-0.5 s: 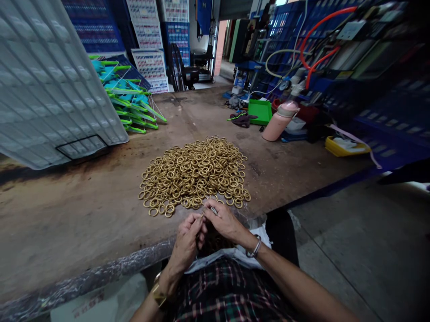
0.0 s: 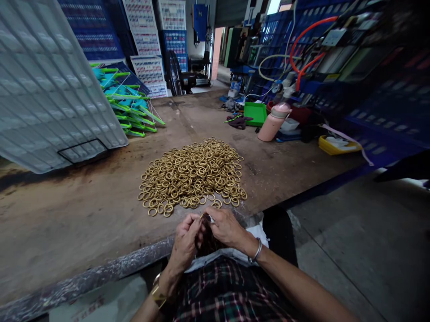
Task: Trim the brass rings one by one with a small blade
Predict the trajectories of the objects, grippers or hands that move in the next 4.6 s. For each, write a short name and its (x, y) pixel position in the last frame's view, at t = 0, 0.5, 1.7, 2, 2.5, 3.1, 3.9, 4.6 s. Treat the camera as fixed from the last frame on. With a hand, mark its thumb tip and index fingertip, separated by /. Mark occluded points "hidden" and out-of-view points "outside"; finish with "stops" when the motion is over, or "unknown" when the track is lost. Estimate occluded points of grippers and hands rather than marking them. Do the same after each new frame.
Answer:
small trimming blade: (209, 218) (210, 220) (213, 213) (211, 213) (208, 219) (213, 212) (216, 208) (212, 213)
brass ring: hidden hidden (201, 215) (201, 218) (202, 218) (207, 225) (196, 229) hidden
left hand: (200, 217)/(202, 224) (204, 222)/(204, 231) (199, 215)/(200, 220) (200, 217)/(203, 223) (201, 217)/(204, 226) (205, 223)/(206, 232) (199, 217)/(196, 219) unknown
right hand: (211, 221)/(206, 221) (215, 223)/(207, 220) (204, 212)/(204, 215) (202, 212)/(204, 217) (211, 222)/(205, 222) (218, 216)/(212, 212) (220, 212)/(215, 204) (204, 214)/(205, 219)

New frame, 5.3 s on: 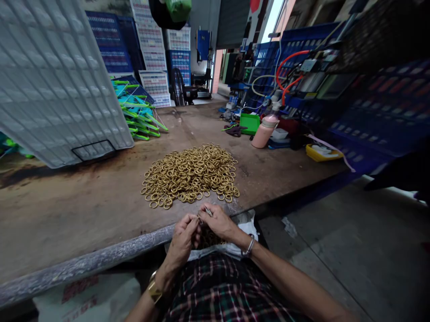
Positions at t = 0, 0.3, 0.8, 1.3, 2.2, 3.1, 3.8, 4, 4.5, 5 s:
small trimming blade: (208, 212) (208, 213) (202, 221) (202, 224) (208, 195) (207, 212) (202, 218) (201, 219) (203, 211) (201, 194)
brass ring: (199, 217) (197, 219) (197, 219) (198, 221) (186, 232) hidden hidden hidden hidden hidden
brass ring: hidden hidden hidden hidden hidden (197, 214) (196, 216) (196, 216) (201, 221) (185, 230)
left hand: (198, 218)/(198, 225) (196, 220)/(196, 227) (196, 218)/(196, 225) (198, 220)/(197, 230) (191, 216)/(190, 220) (197, 215)/(198, 221) (196, 214)/(195, 222) (196, 215)/(196, 223) (200, 220)/(198, 229) (188, 213)/(190, 214)
right hand: (199, 213)/(201, 219) (198, 212)/(198, 219) (205, 224)/(199, 224) (207, 224)/(201, 221) (209, 196)/(209, 193) (199, 212)/(199, 216) (203, 220)/(199, 221) (205, 221)/(198, 221) (208, 216)/(202, 212) (202, 197)/(202, 193)

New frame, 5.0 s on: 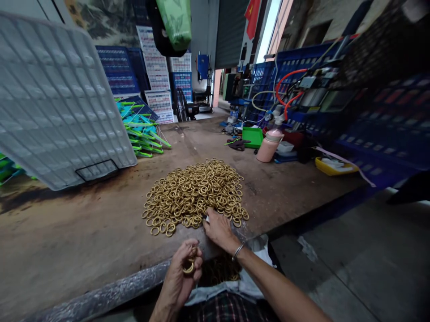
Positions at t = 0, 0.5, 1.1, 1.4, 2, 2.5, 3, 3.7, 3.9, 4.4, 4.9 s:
small trimming blade: (206, 217) (212, 220) (212, 230) (210, 229) (207, 238) (205, 242) (212, 223) (206, 244) (205, 242) (214, 222) (210, 218)
brass ring: hidden (205, 224) (200, 233) (200, 233) (201, 237) (201, 236) (207, 241) (202, 236) (202, 235) (208, 244) (191, 256)
left hand: (192, 244)/(195, 245) (195, 235)/(195, 242) (198, 233)/(200, 240) (200, 234)/(202, 238) (200, 235)/(200, 242) (200, 235)/(201, 244) (206, 242)/(207, 249) (202, 238)/(204, 245) (202, 238)/(202, 246) (206, 244)/(208, 253) (196, 238)/(195, 241)
right hand: (207, 220)/(207, 216) (208, 220)/(204, 219) (202, 227)/(205, 239) (201, 229)/(202, 235) (208, 238)/(202, 238) (208, 241)/(202, 240) (216, 227)/(211, 223) (210, 243)/(203, 240) (209, 241)/(204, 238) (217, 226)/(213, 222) (211, 220)/(209, 216)

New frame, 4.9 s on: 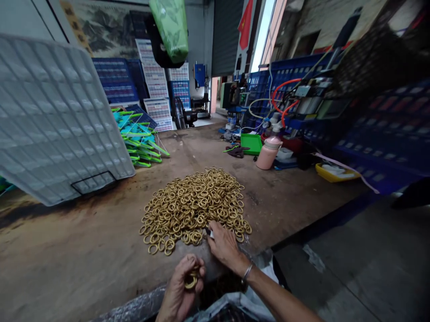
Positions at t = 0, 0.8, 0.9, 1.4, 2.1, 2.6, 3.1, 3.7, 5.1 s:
small trimming blade: (210, 233) (216, 253) (214, 253) (218, 265) (212, 255) (201, 234) (200, 240) (193, 235) (217, 262)
brass ring: hidden (203, 261) (204, 261) (208, 265) (216, 291) hidden hidden hidden hidden
brass ring: hidden hidden hidden hidden hidden hidden hidden (188, 240) (207, 274)
left hand: (196, 258)/(196, 262) (204, 262)/(206, 270) (205, 263)/(206, 271) (206, 268)/(208, 280) (215, 292)/(214, 306) (211, 286)/(212, 287) (206, 292)/(205, 291) (208, 304)/(203, 294) (208, 277)/(210, 286)
right hand: (212, 236)/(209, 231) (204, 255)/(209, 260) (204, 257)/(209, 264) (213, 263)/(210, 269) (219, 259)/(213, 255) (199, 236)/(200, 234) (201, 240)/(197, 230) (192, 235)/(187, 234) (207, 267)/(211, 277)

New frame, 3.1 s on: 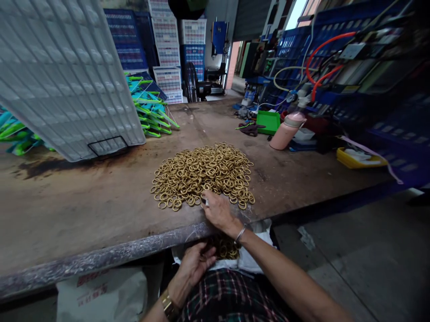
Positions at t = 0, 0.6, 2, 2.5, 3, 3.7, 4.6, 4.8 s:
small trimming blade: (205, 202) (199, 198) (220, 220) (219, 221) (211, 230) (209, 218) (213, 212) (214, 208)
brass ring: hidden (194, 201) (210, 227) (208, 228) (207, 229) (211, 236) hidden hidden
left hand: (207, 242)/(205, 241) (208, 251)/(204, 243) (211, 228)/(212, 236) (208, 230)/(210, 238) (207, 228)/(208, 236) (209, 236)/(211, 245) (200, 215)/(200, 211) (202, 214)/(202, 217)
right hand: (206, 202)/(203, 194) (198, 197)/(194, 196) (210, 222)/(213, 230) (211, 222)/(209, 229) (216, 234)/(208, 231) (215, 222)/(209, 217) (204, 212)/(206, 217) (204, 212)/(207, 215)

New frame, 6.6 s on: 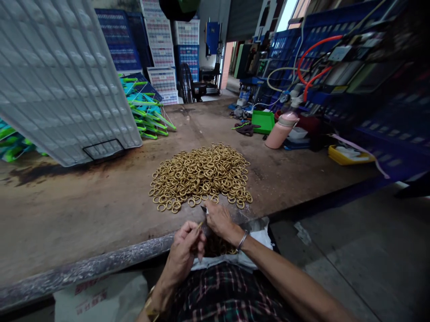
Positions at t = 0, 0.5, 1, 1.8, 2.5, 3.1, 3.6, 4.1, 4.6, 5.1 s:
small trimming blade: (205, 209) (193, 204) (199, 215) (209, 206) (203, 219) (203, 217) (207, 207) (211, 212) stops
brass ring: (200, 225) (179, 232) hidden hidden hidden hidden hidden hidden hidden hidden
brass ring: hidden hidden (193, 213) (198, 213) (199, 214) (199, 215) (192, 233) hidden hidden hidden
left hand: (198, 226)/(199, 234) (181, 218)/(182, 221) (190, 211)/(192, 215) (197, 215)/(199, 220) (199, 214)/(198, 222) (202, 217)/(201, 227) (195, 215)/(197, 216) (199, 211)/(198, 211) (199, 214)/(200, 222) (198, 216)/(197, 223)
right hand: (209, 213)/(204, 209) (196, 207)/(193, 201) (198, 214)/(195, 212) (201, 208)/(200, 216) (206, 221)/(201, 217) (208, 218)/(204, 214) (211, 210)/(208, 203) (203, 211)/(205, 217) (201, 212)/(203, 216) (204, 210)/(201, 214)

